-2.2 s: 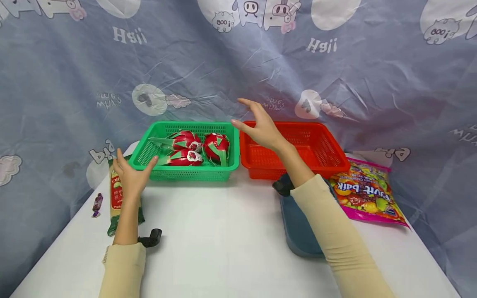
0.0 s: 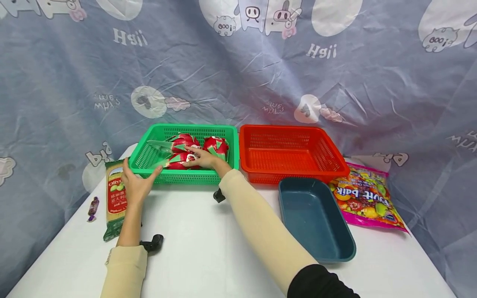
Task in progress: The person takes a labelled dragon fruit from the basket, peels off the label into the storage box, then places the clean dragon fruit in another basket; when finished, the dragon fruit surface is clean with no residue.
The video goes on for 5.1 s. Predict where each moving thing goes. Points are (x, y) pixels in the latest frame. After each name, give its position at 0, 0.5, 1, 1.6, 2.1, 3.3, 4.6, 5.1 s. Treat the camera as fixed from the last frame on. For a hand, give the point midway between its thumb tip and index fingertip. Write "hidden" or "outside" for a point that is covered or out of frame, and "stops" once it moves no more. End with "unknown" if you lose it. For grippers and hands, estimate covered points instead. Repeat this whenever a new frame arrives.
red dragon fruit with green leaves: (181, 161) (181, 161) (182, 161) (183, 162) (186, 159) (223, 169) (234, 225) (235, 223)
white and red fruit label sticker: (191, 158) (191, 158) (191, 158) (191, 157) (193, 152) (241, 176) (250, 224) (251, 223)
right hand: (188, 155) (189, 155) (188, 155) (188, 155) (190, 149) (236, 162) (245, 214) (248, 216)

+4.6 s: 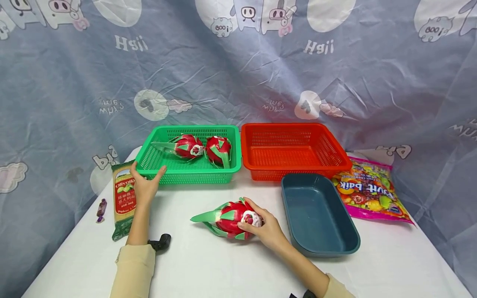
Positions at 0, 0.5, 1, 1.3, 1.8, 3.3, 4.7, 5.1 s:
left hand: (154, 164) (153, 163) (184, 168) (218, 194) (239, 216) (233, 215) stops
right hand: (246, 210) (249, 211) (249, 212) (249, 212) (253, 214) (257, 212) (261, 212) (261, 213)

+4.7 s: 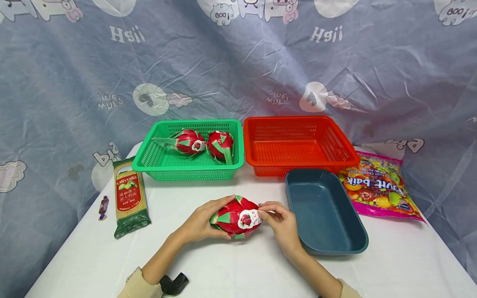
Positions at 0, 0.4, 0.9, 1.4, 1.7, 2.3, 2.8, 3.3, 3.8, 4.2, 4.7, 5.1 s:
white and red fruit label sticker: (250, 219) (248, 216) (248, 216) (250, 220) (252, 222) (293, 200) (312, 194) (308, 195) (308, 198) (307, 203) stops
right hand: (264, 212) (265, 213) (265, 213) (264, 215) (265, 219) (310, 196) (325, 186) (319, 190) (317, 193) (312, 200) stops

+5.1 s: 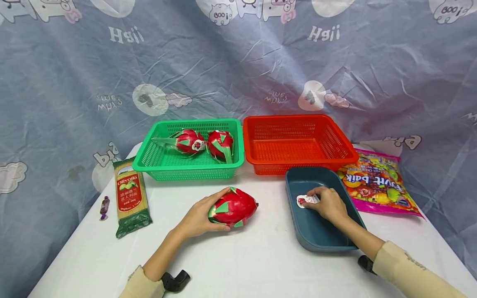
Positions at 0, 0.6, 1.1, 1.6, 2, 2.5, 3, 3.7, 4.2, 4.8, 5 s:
red dragon fruit with green leaves: (234, 207) (234, 207) (234, 206) (234, 207) (234, 208) (239, 200) (266, 127) (291, 112) (300, 141) (288, 148) (287, 148)
left hand: (234, 210) (234, 210) (234, 209) (234, 209) (234, 209) (239, 201) (266, 133) (294, 114) (304, 141) (293, 146) (292, 147)
right hand: (311, 199) (314, 200) (329, 171) (360, 137) (353, 148) (351, 151) stops

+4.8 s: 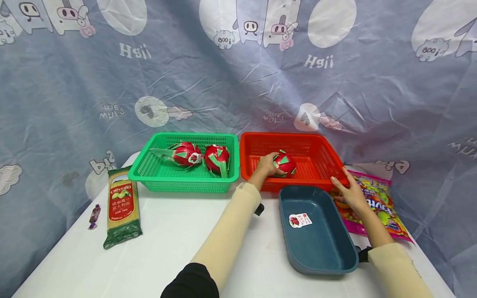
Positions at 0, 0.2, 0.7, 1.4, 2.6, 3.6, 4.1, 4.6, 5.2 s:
red dragon fruit with green leaves: (282, 164) (282, 164) (280, 165) (289, 165) (305, 167) stops
left hand: (287, 162) (286, 163) (283, 161) (291, 162) (298, 158) (145, 156) (148, 167) stops

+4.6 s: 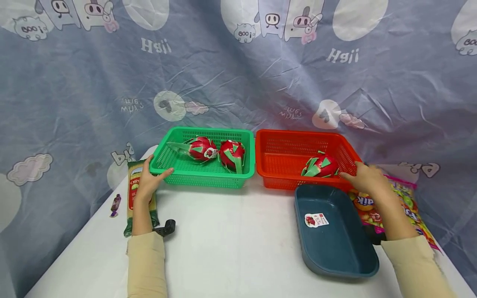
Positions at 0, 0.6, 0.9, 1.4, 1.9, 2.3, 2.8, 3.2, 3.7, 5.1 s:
red dragon fruit with green leaves: (232, 154) (232, 154) (232, 154) (232, 154) (230, 155) (227, 154) (226, 153) (225, 153) (226, 149) (269, 225)

